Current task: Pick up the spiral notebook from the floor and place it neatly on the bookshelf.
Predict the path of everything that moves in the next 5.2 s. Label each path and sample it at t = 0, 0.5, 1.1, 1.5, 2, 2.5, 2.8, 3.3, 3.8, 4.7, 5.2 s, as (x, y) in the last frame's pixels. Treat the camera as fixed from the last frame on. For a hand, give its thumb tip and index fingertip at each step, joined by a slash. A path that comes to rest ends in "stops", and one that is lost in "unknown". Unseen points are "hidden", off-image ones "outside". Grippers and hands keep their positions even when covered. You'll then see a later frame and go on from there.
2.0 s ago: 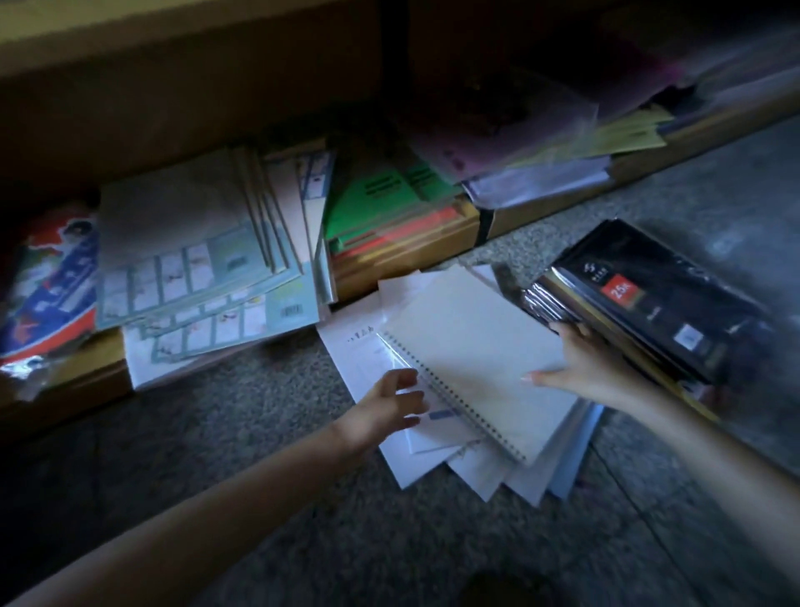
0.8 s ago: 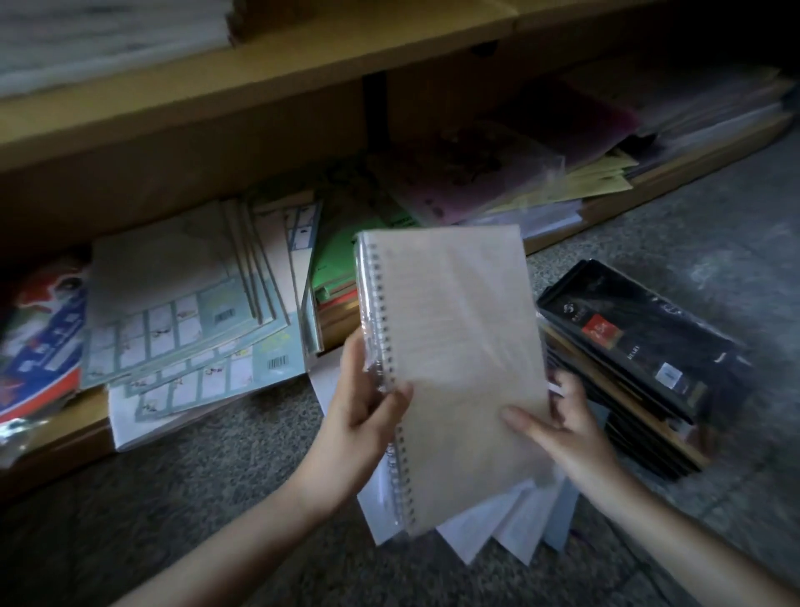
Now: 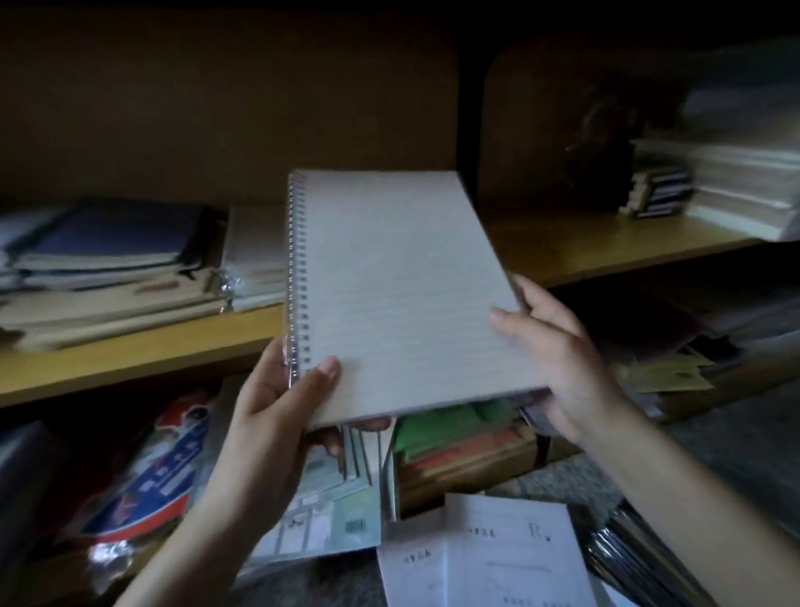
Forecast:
white spiral notebook: (400, 288) (327, 274) (305, 230) (295, 230) (297, 229) (288, 234) stops
white notebook with blue stripe: (515, 561) (515, 561) (515, 561) (515, 561) (515, 561) (515, 561) (515, 561) outside (610, 563) (531, 267) (507, 254)
left hand: (344, 371)/(340, 331) (299, 320)/(261, 271) (277, 253)/(262, 245) (262, 252)/(250, 234) (259, 252)/(249, 233) (356, 371)/(363, 365) outside/(479, 570) outside/(461, 605) (515, 588)/(502, 520) (471, 270)/(452, 268) (478, 319)/(486, 288)
right hand: (493, 318)/(475, 276) (397, 321)/(393, 255) (385, 251)/(372, 243) (369, 241)/(359, 236) (368, 239)/(359, 239) (440, 357)/(421, 351) (596, 537)/(578, 528) outside outside/(608, 571) (618, 274)/(602, 258) (560, 285)/(584, 257)

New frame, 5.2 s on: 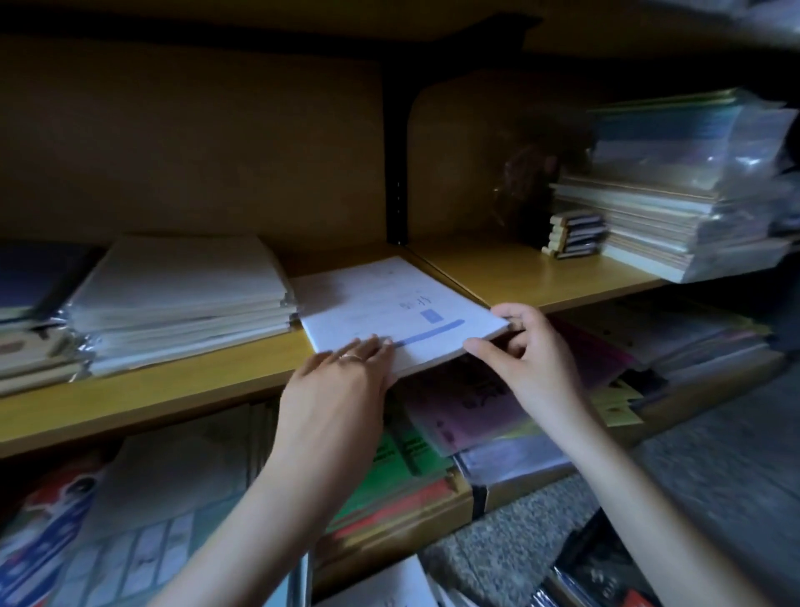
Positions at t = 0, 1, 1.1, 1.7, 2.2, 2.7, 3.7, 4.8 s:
white notebook with blue stripe: (390, 313) (354, 277) (351, 274) (394, 300) stops
white notebook with blue stripe: (388, 591) (388, 591) (388, 591) (388, 591) outside outside (446, 295) (351, 266)
left hand: (380, 378)/(391, 341) (398, 344)/(368, 324) (398, 336)/(372, 300) (386, 411)/(388, 373) outside outside (384, 360)/(346, 278) (336, 328)/(373, 310)
right hand: (469, 336)/(494, 305) (408, 312)/(397, 301) (411, 300)/(391, 292) (429, 363)/(409, 342) outside outside (527, 365)/(522, 317) (428, 298)/(433, 259)

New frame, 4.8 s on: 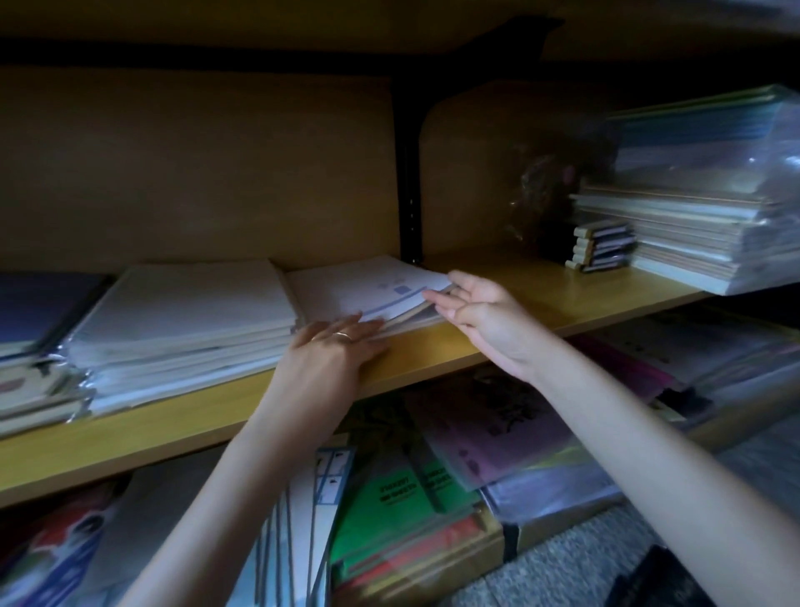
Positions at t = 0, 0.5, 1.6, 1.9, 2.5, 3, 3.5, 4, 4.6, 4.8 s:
white notebook with blue stripe: (365, 290) (365, 292) hidden hidden hidden (351, 333) (351, 333) (351, 333) hidden hidden
white notebook with green bamboo picture: outside outside outside outside outside outside (490, 368) (421, 347) (373, 300) (367, 302)
left hand: (350, 356)/(389, 334) (346, 362)/(374, 334) outside outside outside outside/(450, 540) (418, 369)/(406, 319) (430, 409)/(382, 321) (343, 330)/(344, 330) (341, 331)/(339, 326)
right hand: (448, 320)/(451, 278) (461, 324)/(446, 291) outside outside outside outside (595, 350)/(581, 322) (511, 357)/(505, 318) (479, 336)/(458, 298) (473, 337)/(449, 302)

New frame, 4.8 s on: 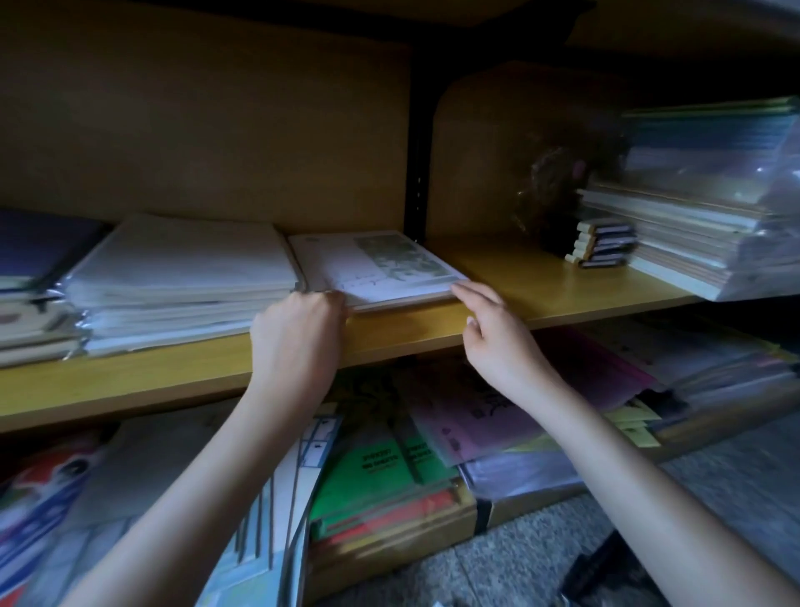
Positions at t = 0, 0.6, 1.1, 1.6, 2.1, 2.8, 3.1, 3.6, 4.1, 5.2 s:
white notebook with green bamboo picture: (372, 267) hidden hidden hidden hidden outside outside hidden hidden hidden
white notebook with bamboo and blue sky picture: outside outside outside outside outside (590, 229) (431, 251) (387, 244) (369, 239) (370, 259)
left hand: (341, 297)/(339, 293) outside outside outside outside (469, 287)/(464, 217) (399, 279)/(352, 262) (375, 301)/(354, 263) (333, 292)/(332, 289) outside
right hand: (469, 316)/(449, 280) outside outside outside outside (658, 413)/(639, 366) (521, 289)/(511, 284) (472, 299)/(474, 268) (453, 277)/(459, 255) outside

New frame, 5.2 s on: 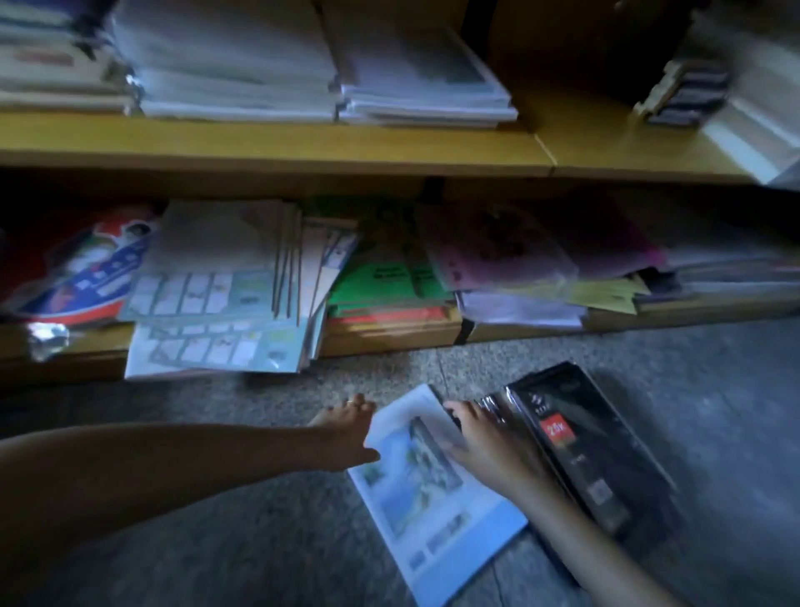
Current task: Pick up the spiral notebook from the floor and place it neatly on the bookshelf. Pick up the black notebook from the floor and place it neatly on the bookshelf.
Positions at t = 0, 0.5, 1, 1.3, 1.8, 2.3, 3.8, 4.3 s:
blue notebook with seaside picture: (431, 491) (417, 492) (427, 490) (444, 394) (476, 206) (435, 97) (410, 84) (409, 78)
left hand: (378, 449)/(372, 400) (375, 472)/(345, 418) (394, 426)/(391, 409) (418, 338)/(405, 310) (405, 25)/(414, 32) (428, 127)/(425, 114) (365, 90)/(379, 59) (494, 315)/(490, 317)
right hand: (440, 442)/(444, 398) (434, 501)/(467, 431) (441, 505)/(482, 437) (489, 450)/(491, 427) (574, 297)/(575, 268) (555, 109)/(541, 109) (487, 142)/(477, 83) (586, 318)/(567, 305)

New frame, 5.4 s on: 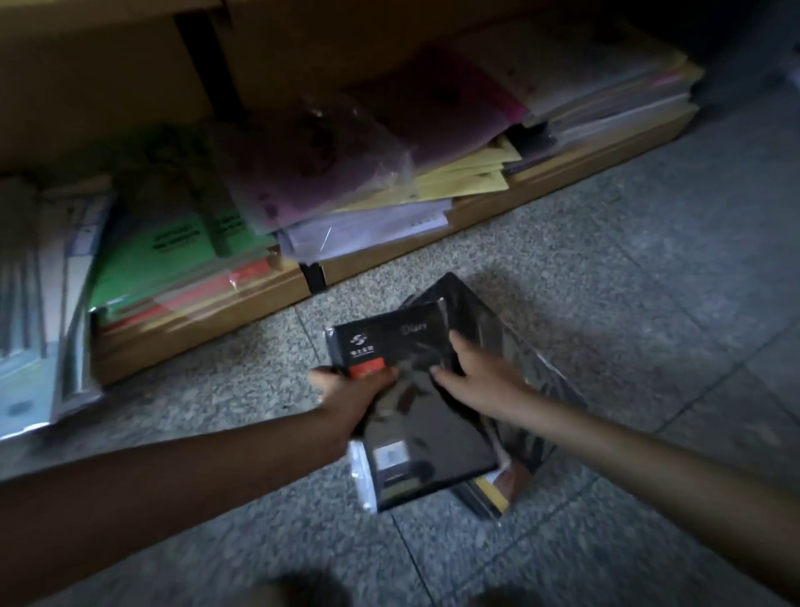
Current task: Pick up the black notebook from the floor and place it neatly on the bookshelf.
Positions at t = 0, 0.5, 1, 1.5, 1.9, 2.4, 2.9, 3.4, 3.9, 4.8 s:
black diary with red 25K label: (410, 407) (280, 437) (283, 426) stops
black notebook with orange-brown band: (512, 388) (463, 386) (458, 387) (472, 388) (485, 379) (526, 200) outside outside outside outside
left hand: (396, 369)/(380, 377) (269, 422)/(211, 385) (420, 435)/(412, 410) (403, 409)/(409, 402) (493, 400)/(451, 326) (471, 239)/(458, 89) outside outside outside (296, 83)/(301, 70)
right hand: (424, 370)/(441, 329) (412, 377)/(465, 294) (471, 375)/(514, 352) (499, 387)/(514, 351) (505, 371)/(519, 350) (626, 272)/(594, 297) outside outside outside (413, 122)/(401, 107)

